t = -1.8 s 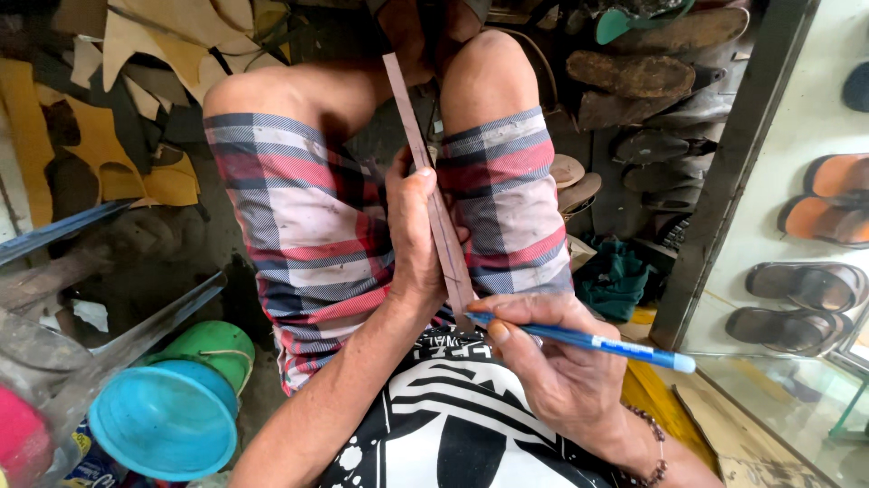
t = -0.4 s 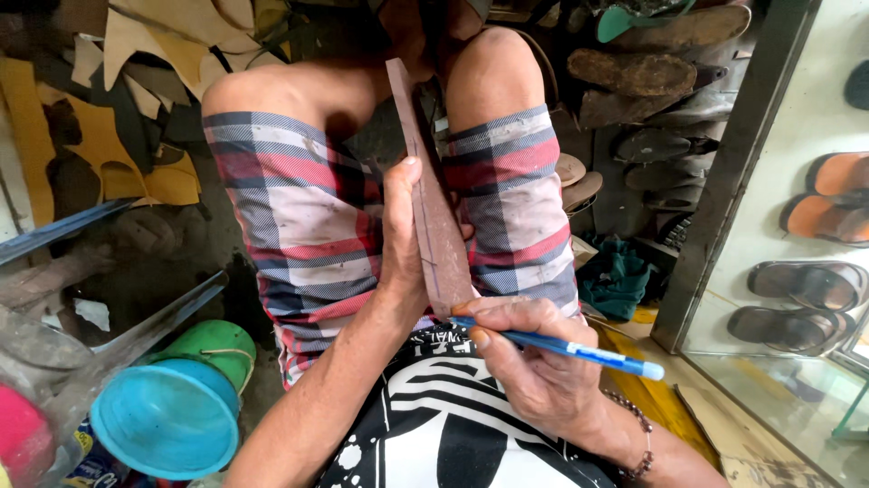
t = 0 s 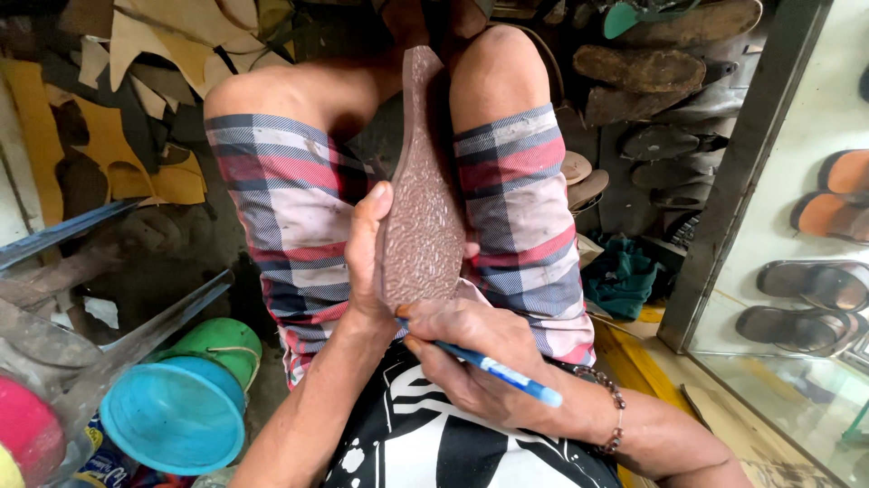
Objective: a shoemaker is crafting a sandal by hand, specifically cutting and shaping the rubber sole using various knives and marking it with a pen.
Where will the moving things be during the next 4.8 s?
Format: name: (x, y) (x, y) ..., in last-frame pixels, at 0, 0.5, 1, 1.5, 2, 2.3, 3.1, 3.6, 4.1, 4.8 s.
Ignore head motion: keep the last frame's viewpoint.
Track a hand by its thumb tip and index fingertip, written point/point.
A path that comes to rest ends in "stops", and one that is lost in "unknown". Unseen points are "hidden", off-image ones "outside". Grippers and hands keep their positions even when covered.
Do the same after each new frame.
brown rubber sole: (422, 197) (414, 198) (440, 184) (449, 154) (454, 150) (455, 148) stops
blue pen: (481, 362) (449, 372) (552, 347) (579, 312) (573, 294) (578, 279) (582, 265) (588, 262) (586, 261) (588, 250)
left hand: (381, 189)/(435, 192) (366, 203)/(430, 200) (416, 176)/(453, 184) (430, 145)/(457, 116) (428, 144)/(455, 117) (431, 137)/(471, 120) (436, 131)/(465, 113) (438, 129)/(474, 135) (437, 131)/(473, 132) (438, 134)/(467, 117)
right hand: (414, 345)/(413, 328) (389, 352)/(387, 333) (468, 330)/(472, 313) (500, 295)/(507, 279) (501, 275)/(503, 262) (500, 260)/(505, 250) (512, 247)/(517, 241) (515, 244)/(522, 237) (515, 241)/(523, 235) (518, 229)/(526, 228)

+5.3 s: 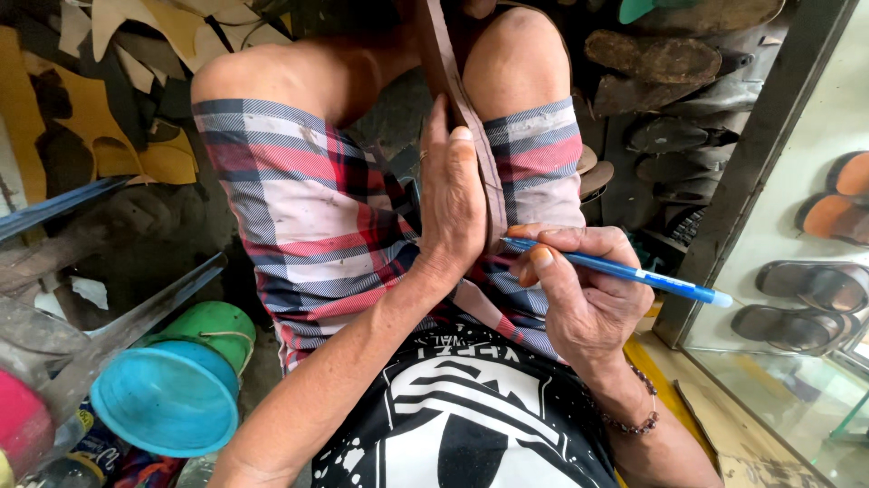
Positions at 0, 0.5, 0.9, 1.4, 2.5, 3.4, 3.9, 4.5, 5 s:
brown rubber sole: (472, 125) (465, 160) (501, 255) (501, 255) (540, 240) (537, 240) (545, 234) (533, 217) (533, 210)
blue pen: (615, 270) (636, 248) (651, 248) (644, 271) (735, 254) (712, 273) (733, 280) (720, 214) (718, 214)
left hand: (455, 136)/(439, 98) (486, 143)/(502, 179) (462, 127)/(487, 211) (461, 129)/(483, 210) (527, 103)/(518, 173) (523, 107)/(520, 174) (531, 77)/(520, 168) (503, 69)/(529, 100) (498, 62)/(518, 79)
right hand: (544, 248)/(551, 247) (570, 238)/(577, 236) (567, 243)/(573, 238) (567, 265)/(572, 264) (661, 233)/(675, 230) (649, 259)/(658, 254) (665, 258)/(672, 252) (639, 188)/(653, 189) (637, 188)/(648, 189)

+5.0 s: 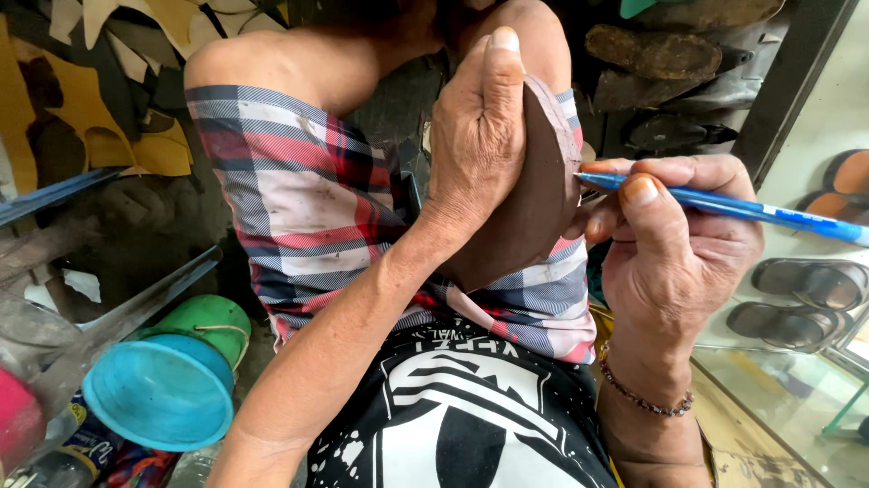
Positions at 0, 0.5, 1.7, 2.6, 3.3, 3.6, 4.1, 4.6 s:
brown rubber sole: (535, 201) (533, 201) (527, 198) (525, 195) (520, 184) stops
blue pen: (724, 205) (710, 232) (686, 253) (668, 262) (683, 236) (675, 250) (669, 252) (679, 221)
left hand: (502, 47)/(521, 67) (500, 50)/(519, 70) (496, 51)/(510, 82) (492, 49)/(514, 66) (482, 45)/(488, 88) (487, 47)/(498, 82) (481, 46)/(489, 88) (480, 44)/(488, 86)
right hand: (641, 177)/(652, 179) (637, 202)/(647, 203) (618, 229)/(625, 228) (603, 243)/(611, 243) (616, 215)/(630, 217) (607, 230)/(623, 230) (595, 239)/(612, 239) (624, 197)/(636, 201)

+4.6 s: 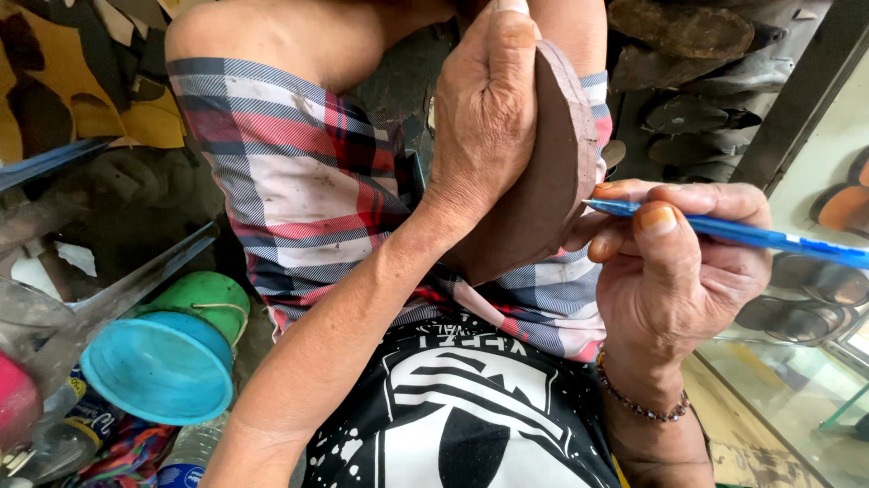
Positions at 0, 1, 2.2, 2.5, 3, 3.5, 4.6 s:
brown rubber sole: (542, 176) (492, 184) (489, 199) (503, 194) (556, 154) (549, 96) (526, 168)
blue pen: (726, 232) (741, 180) outside hidden hidden hidden hidden
left hand: (508, 15)/(514, 65) (461, 27)/(491, 85) (429, 110)/(462, 147) (469, 141)/(472, 107) (571, 243)/(484, 73) (603, 177)/(481, 4) (569, 7)/outside
right hand: (664, 202)/(676, 205) (694, 170)/(686, 173) outside outside unknown

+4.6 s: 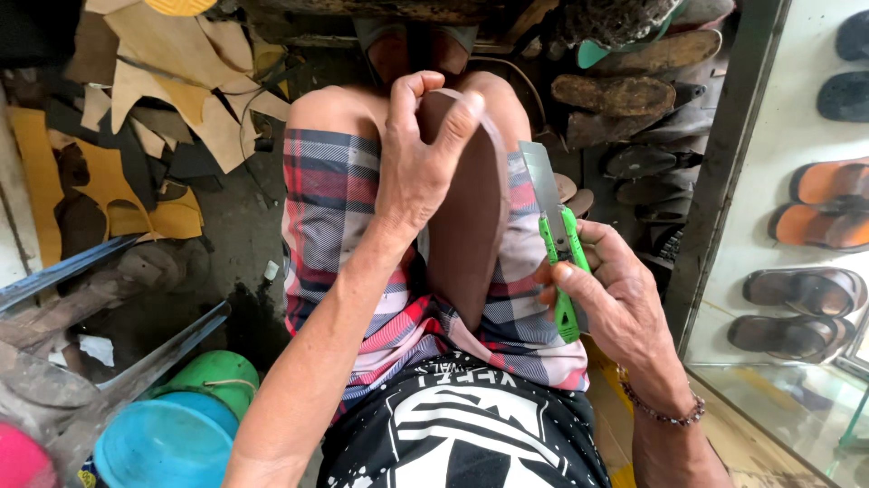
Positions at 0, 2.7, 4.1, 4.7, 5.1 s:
brown rubber sole: (468, 210) (279, 288) (367, 331) (399, 323) (392, 322)
blue pen: hidden hidden (454, 265) (539, 266) (527, 288)
left hand: (471, 102)/(446, 83) (98, 261)/(149, 271) (303, 308)/(282, 147) (319, 193)/(347, 183) (298, 206)/(337, 173)
right hand: (562, 265)/(557, 232) outside (449, 295)/(432, 294) (565, 198)/(500, 215) (575, 209)/(508, 258)

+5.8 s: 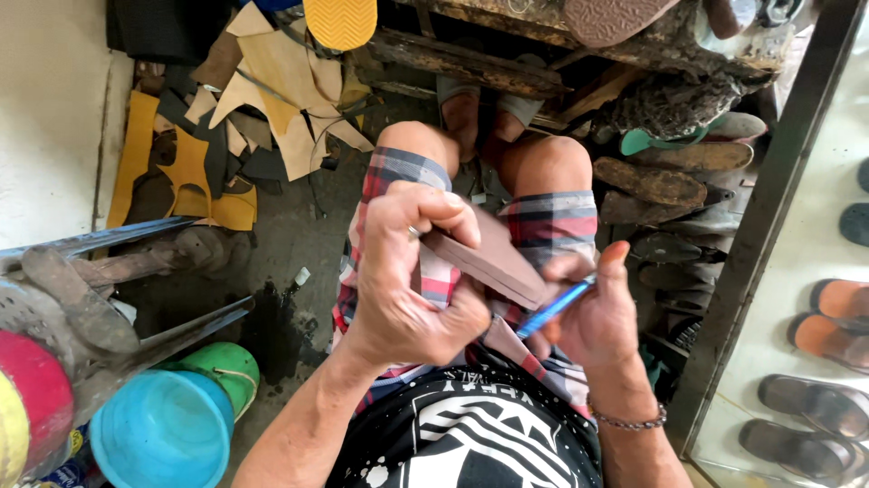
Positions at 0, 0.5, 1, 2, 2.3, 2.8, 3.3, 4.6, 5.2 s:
brown rubber sole: (489, 260) (517, 263) (506, 274) (505, 306) (505, 293) (507, 254) (509, 252) stops
blue pen: (557, 306) (552, 308) (576, 291) (591, 306) (607, 279) (604, 278) (603, 273) (608, 294) (611, 286)
left hand: (457, 273)/(456, 214) (482, 292)/(446, 170) (425, 240)/(431, 171) (523, 298)/(491, 232) (518, 265)/(482, 218) (513, 213)/(480, 176) (507, 215)/(480, 182) stops
right hand: (621, 250)/(550, 271) (602, 243)/(541, 255) (602, 249)/(544, 268) (642, 272)/(564, 282) (584, 286)/(582, 274) (563, 279)/(572, 270) (556, 274)/(564, 272) (559, 285)/(565, 285) (558, 282)/(565, 281)

